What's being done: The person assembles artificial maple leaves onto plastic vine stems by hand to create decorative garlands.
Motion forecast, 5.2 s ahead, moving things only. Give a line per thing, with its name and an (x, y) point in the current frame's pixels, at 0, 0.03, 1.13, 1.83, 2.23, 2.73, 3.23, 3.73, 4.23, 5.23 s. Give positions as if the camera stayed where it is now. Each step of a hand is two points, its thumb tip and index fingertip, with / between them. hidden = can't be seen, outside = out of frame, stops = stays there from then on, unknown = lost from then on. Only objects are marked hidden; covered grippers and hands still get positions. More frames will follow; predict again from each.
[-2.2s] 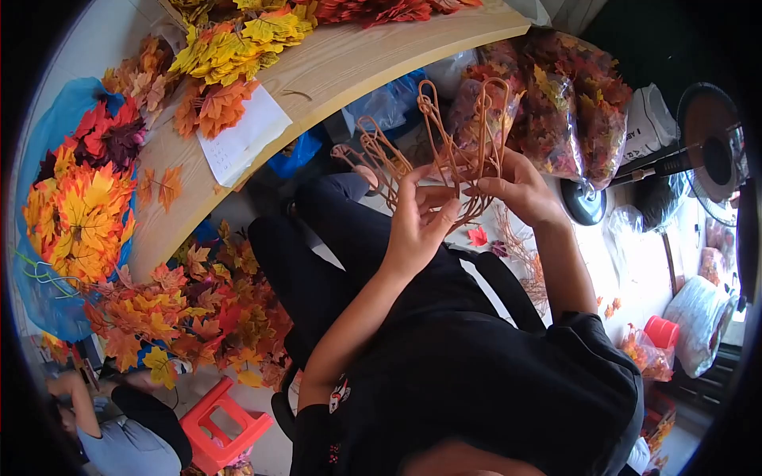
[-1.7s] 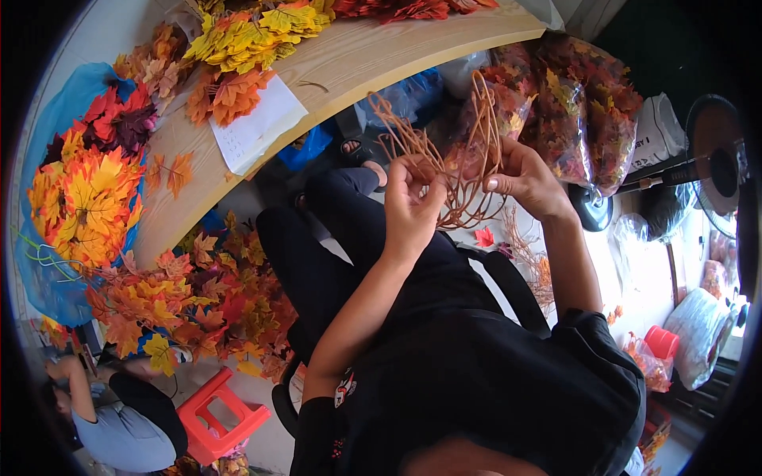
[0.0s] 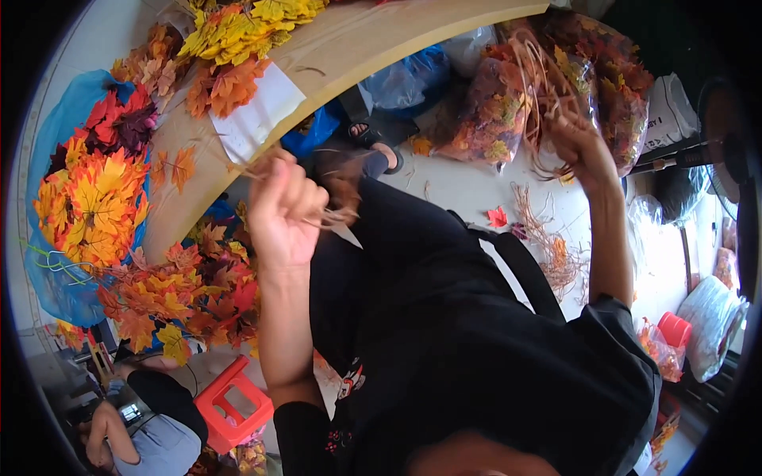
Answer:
brown plastic vine stem with ring end: (307, 209) (297, 210) (411, 194) (378, 200) (378, 204) (389, 193) (387, 196) (386, 196) (372, 190) (381, 150)
bunch of brown plastic vine stems: (545, 107) (552, 107) (562, 121) (612, 64) outside outside outside outside outside outside
left hand: (280, 163)/(288, 161) (262, 169)/(269, 165) (441, 197)/(444, 213) (388, 183)/(396, 198) (388, 187)/(400, 201) (396, 188)/(409, 196) (393, 190)/(406, 198) (392, 189)/(404, 199) (382, 183)/(396, 192) (418, 131)/(425, 120)
right hand: (560, 114)/(556, 120) (567, 113)/(562, 119) (556, 128)/(557, 134) (612, 88)/(610, 89) outside outside (536, 0)/outside outside outside/(524, 7) (517, 168)/(514, 171)

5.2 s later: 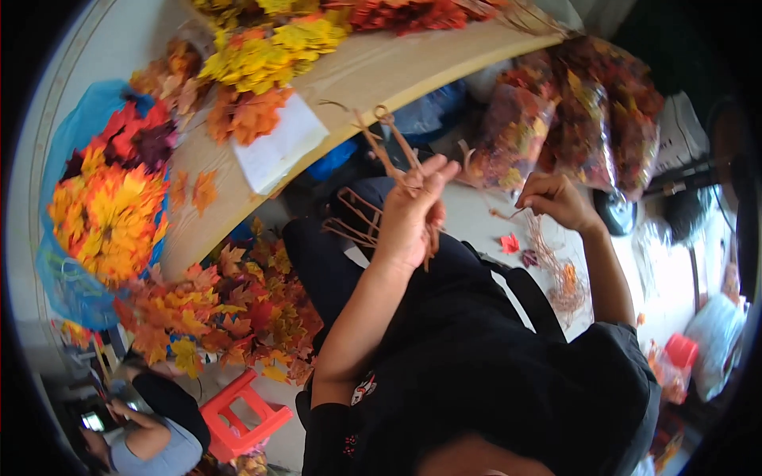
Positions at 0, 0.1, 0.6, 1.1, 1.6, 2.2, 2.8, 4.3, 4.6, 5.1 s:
brown plastic vine stem with ring end: (399, 190) (396, 194) (447, 192) (449, 191) (441, 192) (466, 195) (457, 193) (417, 204) (339, 270) (313, 281)
small brown plastic twig: (507, 214) (530, 210) hidden hidden hidden hidden hidden hidden hidden hidden
left hand: (434, 173)/(441, 161) (430, 175)/(434, 161) (453, 180)/(455, 169) (440, 196)/(450, 156) (418, 179)/(434, 162) (461, 196)/(454, 161) (438, 177)/(446, 183) (383, 232)/(389, 234) (259, 296)/(270, 295) (251, 303)/(267, 301)
right hand: (527, 204)/(524, 207) (558, 217)/(555, 222) (584, 348)/(588, 350) (473, 151)/(469, 155) (462, 190)/(469, 172) (488, 176)/(476, 172) (499, 165)/(495, 168) (565, 137)/(556, 129) (565, 132)/(551, 127) (359, 126)/(337, 131)

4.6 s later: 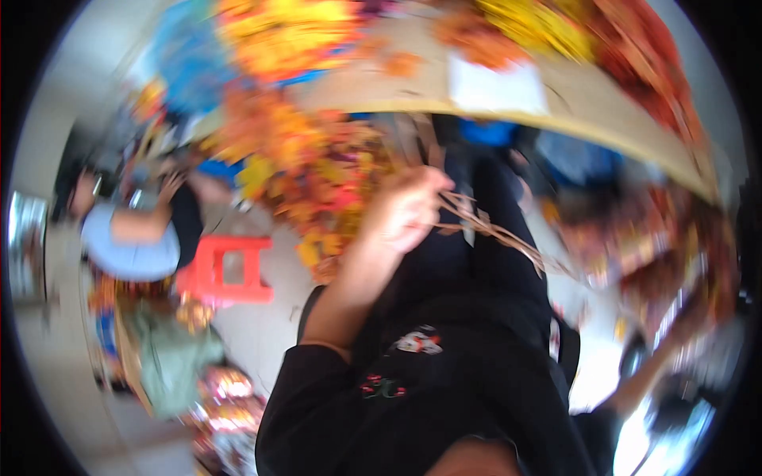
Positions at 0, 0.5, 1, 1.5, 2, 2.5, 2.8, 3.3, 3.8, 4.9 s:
brown plastic vine stem with ring end: (470, 218) (469, 205) (565, 235) (568, 240) (569, 247) (504, 221) (511, 232) (429, 276) (439, 262) (543, 254)
left hand: (436, 172)/(445, 180) (428, 169)/(438, 181) (584, 203)/(583, 209) (569, 188)/(568, 206) (560, 180)/(564, 209) (315, 127)/(329, 128) (227, 104)/(238, 103) (121, 205)/(124, 198) (142, 210)/(141, 205) (371, 134)/(381, 124)
right hand: (670, 289)/(666, 277) (598, 144)/(575, 131) (595, 237)/(581, 210) (587, 217)/(584, 225) (589, 236)/(584, 249) (665, 216)/(662, 209) (696, 227)/(691, 230) (694, 261)/(690, 267) (673, 274)/(671, 287) (706, 214)/(703, 216)

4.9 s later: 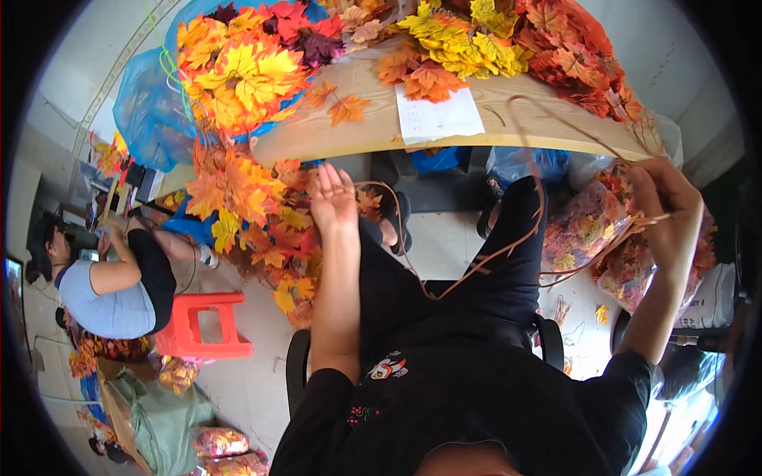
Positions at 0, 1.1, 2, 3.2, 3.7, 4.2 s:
brown plastic vine stem with ring end: (488, 258) (483, 159) (419, 165) (394, 128) (383, 156) (392, 150)
orange maple leaf sprig: hidden hidden hidden (452, 81) (393, 137) (393, 139)
left hand: (308, 187)/(315, 176) (388, 185)/(397, 182) (408, 128)/(418, 135) (386, 84)/(391, 86) (380, 93)/(385, 95) (390, 104)/(392, 105)
right hand: (635, 168)/(632, 171) (514, 36)/(457, 70) (399, 92)/(404, 98) (495, 60)/(491, 56) (402, 110)/(401, 106) (401, 112)/(402, 114)

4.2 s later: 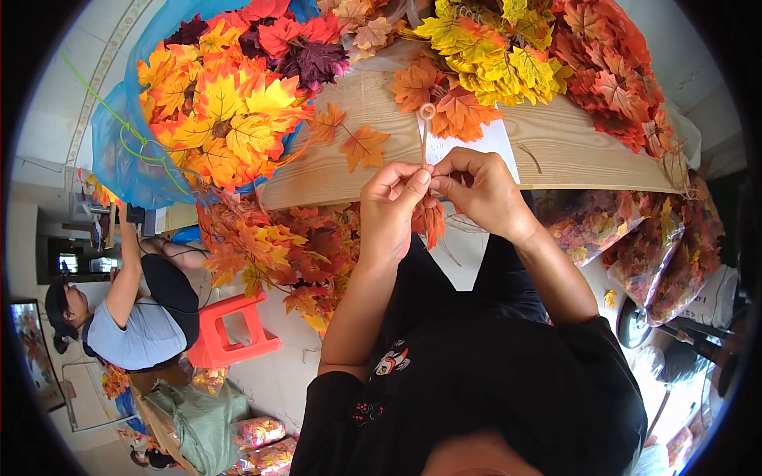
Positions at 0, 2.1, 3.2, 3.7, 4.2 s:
brown plastic vine stem with ring end: (429, 232) (397, 207) (410, 218) (415, 221) (410, 227)
orange maple leaf sprig: (429, 217) (343, 119) (380, 145) (378, 173) (381, 175)
yellow-orange maple leaf sprig: hidden (418, 140) (403, 201) (397, 215) (388, 224)
left hand: (423, 172)/(426, 170) (352, 151)/(361, 148) (378, 155)/(381, 149) (372, 175)/(372, 161) (363, 192)/(353, 177)
right hand: (436, 182)/(436, 180) (450, 129)/(449, 123) (406, 162)/(401, 159) (388, 171)/(390, 174) (385, 175)/(371, 168)

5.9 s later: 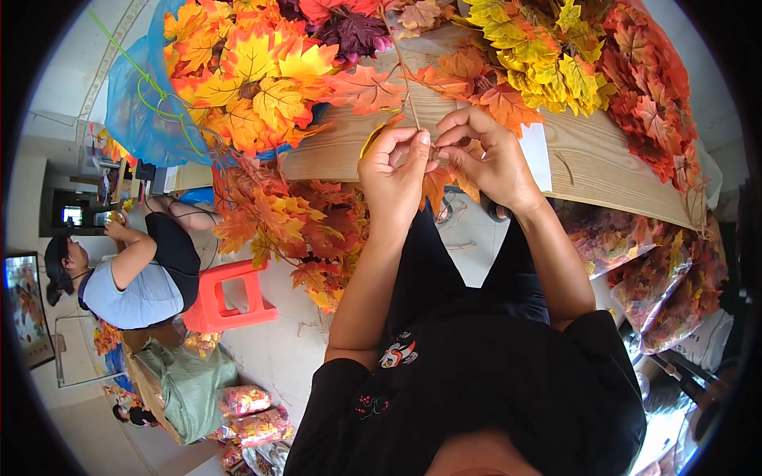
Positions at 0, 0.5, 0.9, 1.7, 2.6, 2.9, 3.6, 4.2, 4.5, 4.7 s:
brown plastic vine stem with ring end: (426, 196) (428, 196) (419, 215) (446, 240) (449, 222) (445, 222) (442, 224) (434, 234) (436, 237) (429, 236)
orange maple leaf sprig: (399, 87) (407, 88) (405, 97) (380, 104) (400, 54) (400, 55) (408, 44) (413, 50) (412, 54) (400, 55)
yellow-orange maple leaf sprig: (423, 170) (427, 173) (428, 180) (404, 133) (399, 116) (397, 117) (405, 111) (403, 118) (399, 128) (390, 120)
red-orange maple leaf sprig: hidden hidden hidden hidden (660, 103) (663, 104) (453, 181) (440, 191) (438, 198) (430, 197)
left hand: (425, 134)/(426, 134) (432, 141)/(430, 140) (429, 147)/(434, 148) (426, 167)/(431, 160) (418, 148)/(420, 137) (414, 147)/(416, 137) (419, 142)/(422, 132) (419, 152)/(419, 142) (415, 159)/(411, 142) (407, 158)/(406, 147)
right hand: (450, 152)/(445, 129) (447, 151)/(447, 136) (444, 157)/(447, 146) (477, 52)/(480, 52) (662, 107)/(666, 113) (664, 102)/(665, 107) (463, 152)/(457, 143) (441, 160)/(438, 155) (425, 161)/(425, 166) (419, 152)/(419, 156)

